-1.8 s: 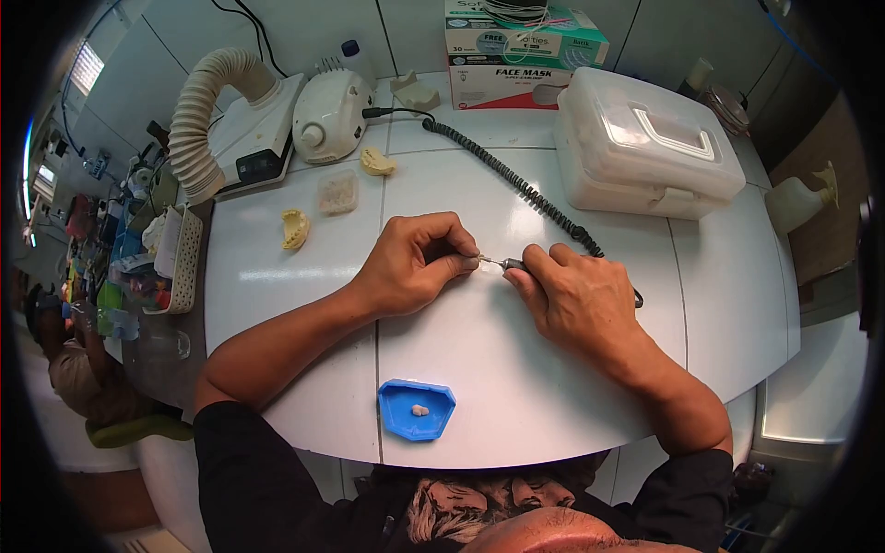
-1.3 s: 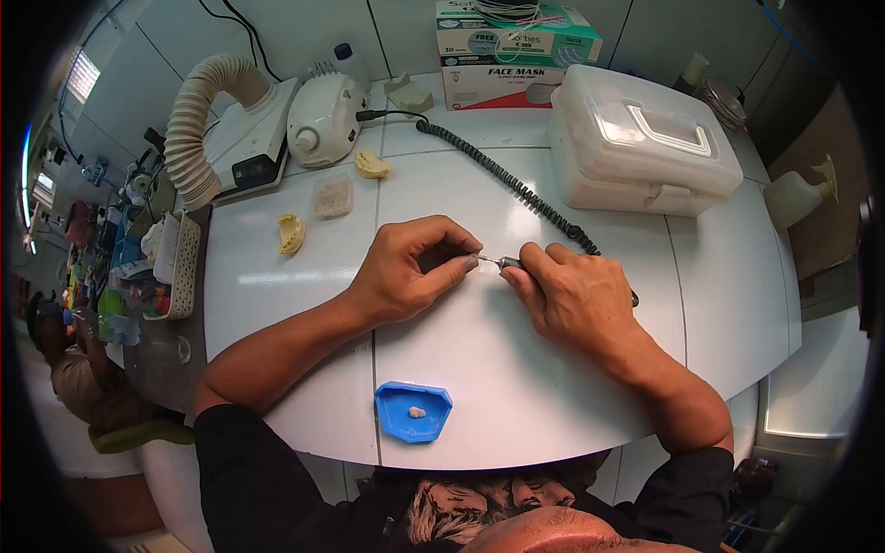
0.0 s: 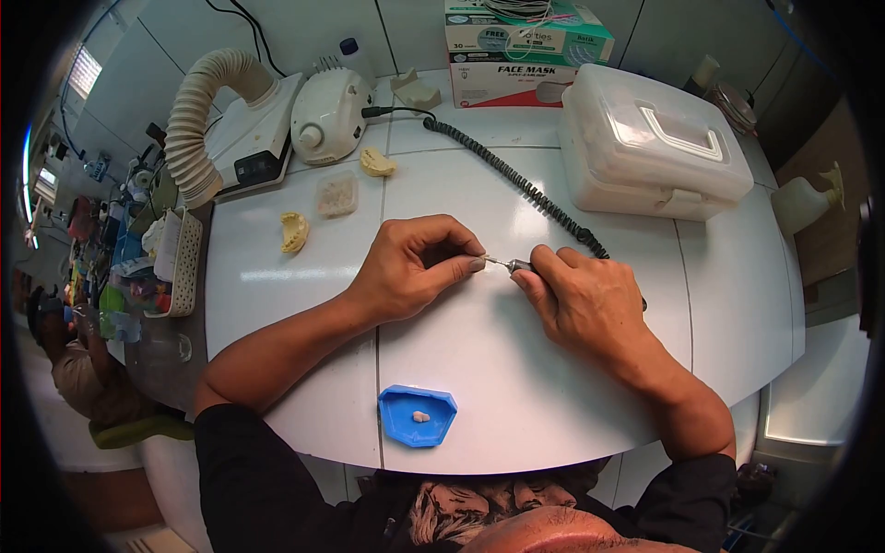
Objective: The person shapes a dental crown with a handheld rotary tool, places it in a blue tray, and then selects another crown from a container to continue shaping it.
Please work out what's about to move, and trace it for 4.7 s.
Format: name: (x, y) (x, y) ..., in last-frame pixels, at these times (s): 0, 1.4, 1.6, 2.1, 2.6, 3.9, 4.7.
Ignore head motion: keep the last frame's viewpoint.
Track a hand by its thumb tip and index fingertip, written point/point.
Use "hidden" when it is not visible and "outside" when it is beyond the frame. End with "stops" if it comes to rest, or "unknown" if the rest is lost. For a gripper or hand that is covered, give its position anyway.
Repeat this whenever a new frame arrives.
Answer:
dark handheld rotary tool with coiled cord: (519, 265) (527, 259) (528, 258) (529, 259) (528, 263) (511, 290) (509, 287)
small tooth-colored dental crown: (483, 257) hidden hidden (461, 256) (466, 266) (471, 286) (469, 286)
left hand: (473, 267)/(475, 257) (435, 232)/(440, 230) (427, 240)/(442, 241) (452, 258)/(451, 249) (463, 277)/(466, 260) (461, 293)/(467, 279) (462, 289)/(468, 280)
right hand: (516, 277)/(545, 278) (526, 270)/(553, 272) (527, 270)/(553, 269) (526, 271)/(555, 271) (524, 274)/(553, 274) (512, 302)/(544, 295) (513, 302)/(545, 297)

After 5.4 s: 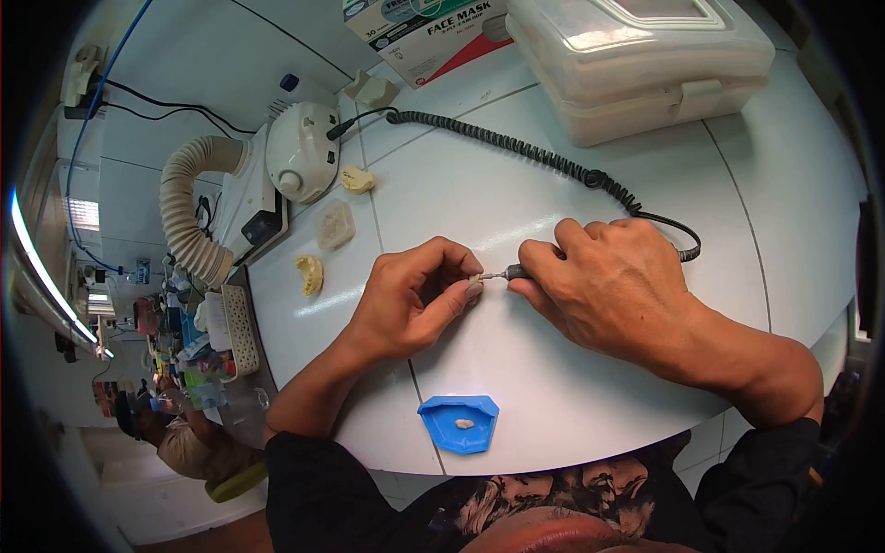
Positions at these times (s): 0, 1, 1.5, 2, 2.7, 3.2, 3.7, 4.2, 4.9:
dark handheld rotary tool with coiled cord: (516, 271) (518, 270) (515, 273) (514, 272) (515, 272) (515, 273) (514, 274) (522, 266) (540, 244)
right hand: (522, 286)/(561, 271) (523, 284)/(564, 268) (519, 288)/(563, 271) (520, 288)/(561, 270) (523, 290)/(563, 274) (523, 290)/(563, 274) (522, 288)/(563, 272) (527, 282)/(563, 263) (536, 258)/(573, 246)

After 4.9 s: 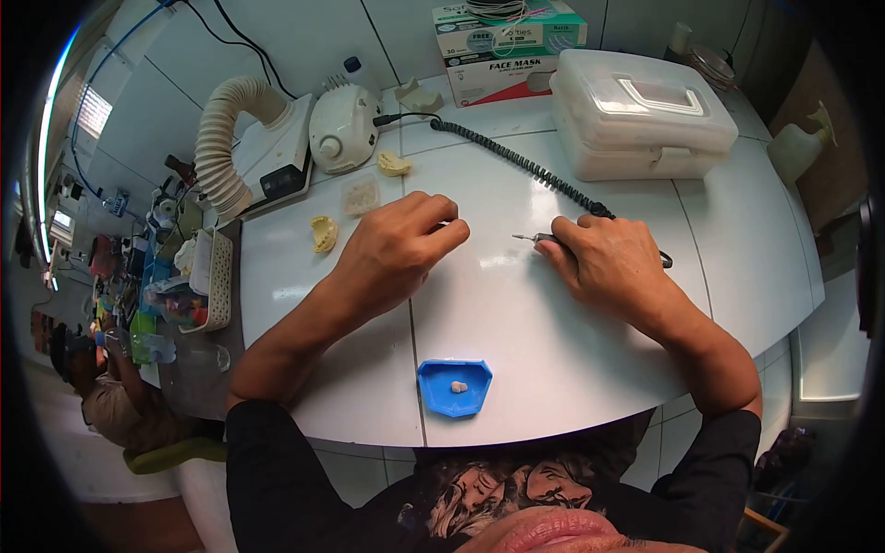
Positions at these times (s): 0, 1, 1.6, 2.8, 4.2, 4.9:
dark handheld rotary tool with coiled cord: (546, 239) (546, 240) (546, 240) (545, 240) (544, 325) (546, 248)
left hand: (427, 237)/(448, 235) (447, 254)/(456, 244) (464, 232)/(461, 228) (477, 251)/(476, 236) stops
right hand: (544, 247)/(569, 247) (544, 250)/(569, 247) (544, 249)/(569, 246) (542, 249)/(570, 247) (534, 334)/(553, 336) (535, 265)/(543, 221)

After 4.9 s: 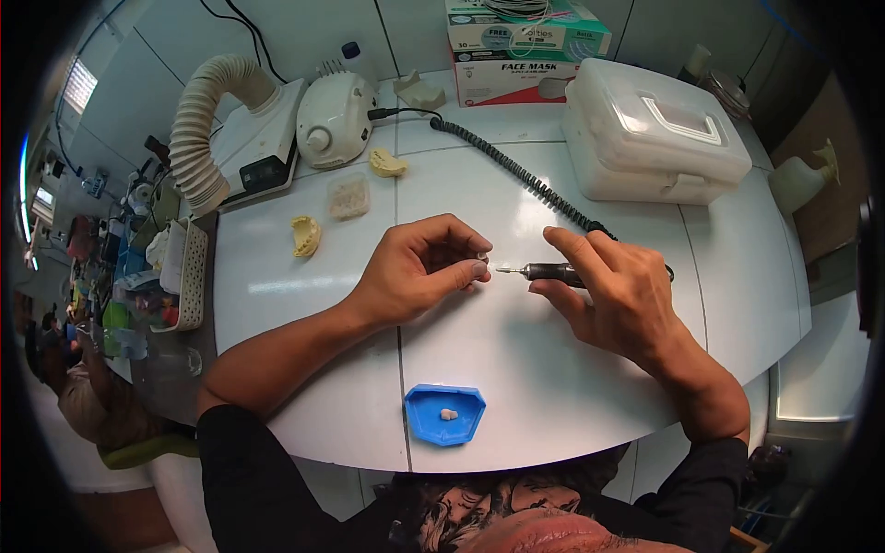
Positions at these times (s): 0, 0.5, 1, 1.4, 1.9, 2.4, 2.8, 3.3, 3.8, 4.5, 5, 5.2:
dark handheld rotary tool with coiled cord: (553, 274) (529, 270) (526, 269) (524, 276) (523, 275) (520, 276) (520, 275) (520, 274) (520, 274) (532, 271) stops
small tooth-colored dental crown: (483, 259) (482, 259) (483, 267) (483, 272) (482, 278) (482, 276) (482, 276) (483, 275) (484, 275) (474, 252) (480, 259) (483, 262)
left hand: (478, 269)/(483, 251) (477, 272)/(475, 256) (476, 279)/(475, 264) (476, 280)/(477, 264) (474, 284)/(473, 271) (473, 285)/(476, 272) (474, 286)/(475, 271) (475, 285)/(476, 270) (476, 285)/(475, 273) (472, 263)/(472, 248) (474, 270)/(471, 254) (477, 269)/(478, 258)
right hand: (539, 291)/(553, 244) (526, 285)/(552, 274) (524, 286)/(550, 274) (524, 291)/(549, 278) (521, 291)/(547, 277) (521, 291)/(546, 276) (520, 290)/(548, 278) (520, 290)/(548, 278) (519, 290)/(547, 276) (531, 285)/(552, 271) stops

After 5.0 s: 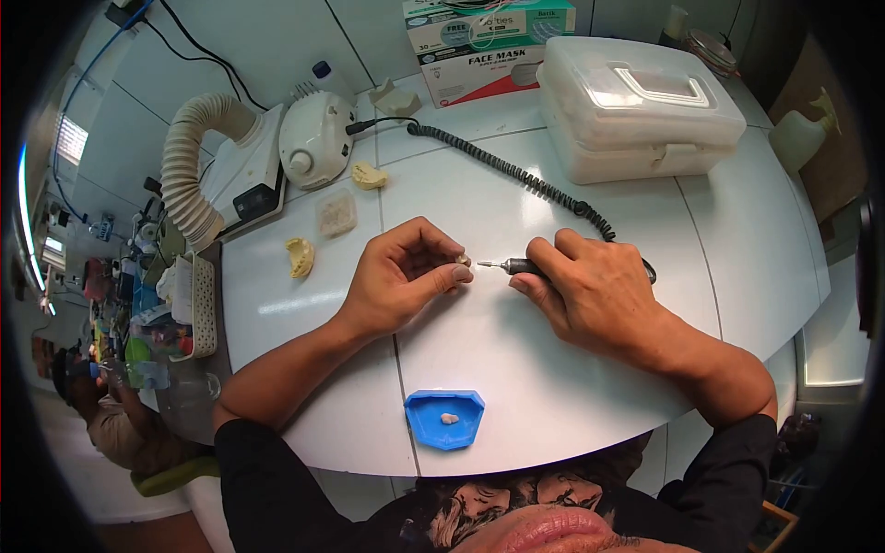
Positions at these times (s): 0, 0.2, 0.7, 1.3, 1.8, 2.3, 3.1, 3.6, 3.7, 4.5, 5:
small tooth-colored dental crown: (465, 261) (468, 263) (470, 271) (474, 274) (473, 272) (474, 274) (475, 276) (475, 277) (474, 276) (465, 262) (449, 246)
left hand: (460, 273)/(455, 257) (463, 272)/(463, 260) (465, 277)/(467, 265) (466, 280)/(471, 271) (466, 279)/(467, 270) (468, 282)/(467, 274) (468, 284)/(468, 276) (468, 284)/(468, 276) (468, 284)/(468, 276) (463, 270)/(458, 254) (435, 256)/(447, 247)

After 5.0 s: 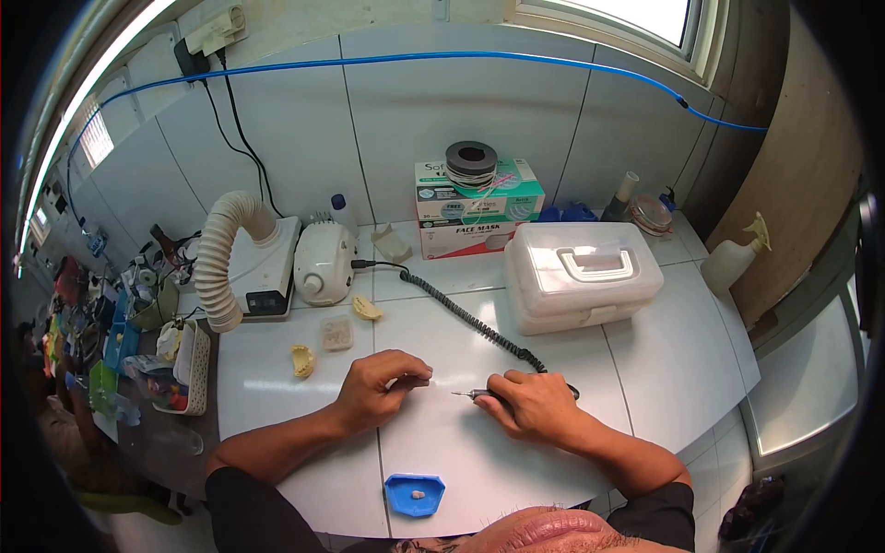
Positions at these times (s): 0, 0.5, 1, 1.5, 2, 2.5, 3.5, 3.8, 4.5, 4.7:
dark handheld rotary tool with coiled cord: (481, 394) (480, 390) (466, 356) (463, 365) (459, 370) (456, 370) (451, 374) stops
small tooth-colored dental crown: (428, 375) (418, 363) (409, 351) (417, 361) (422, 370) (423, 371) (424, 375) stops
left hand: (417, 381)/(427, 376) (410, 375)/(412, 369) (409, 355)/(411, 347) (417, 366)/(416, 355) (418, 376)/(416, 366) (420, 377)/(416, 368) (419, 382)/(418, 372) stops
right hand: (479, 402)/(501, 396) (479, 397)/(499, 393) (465, 358)/(489, 368) (455, 371)/(484, 368) (449, 379)/(480, 373) stops

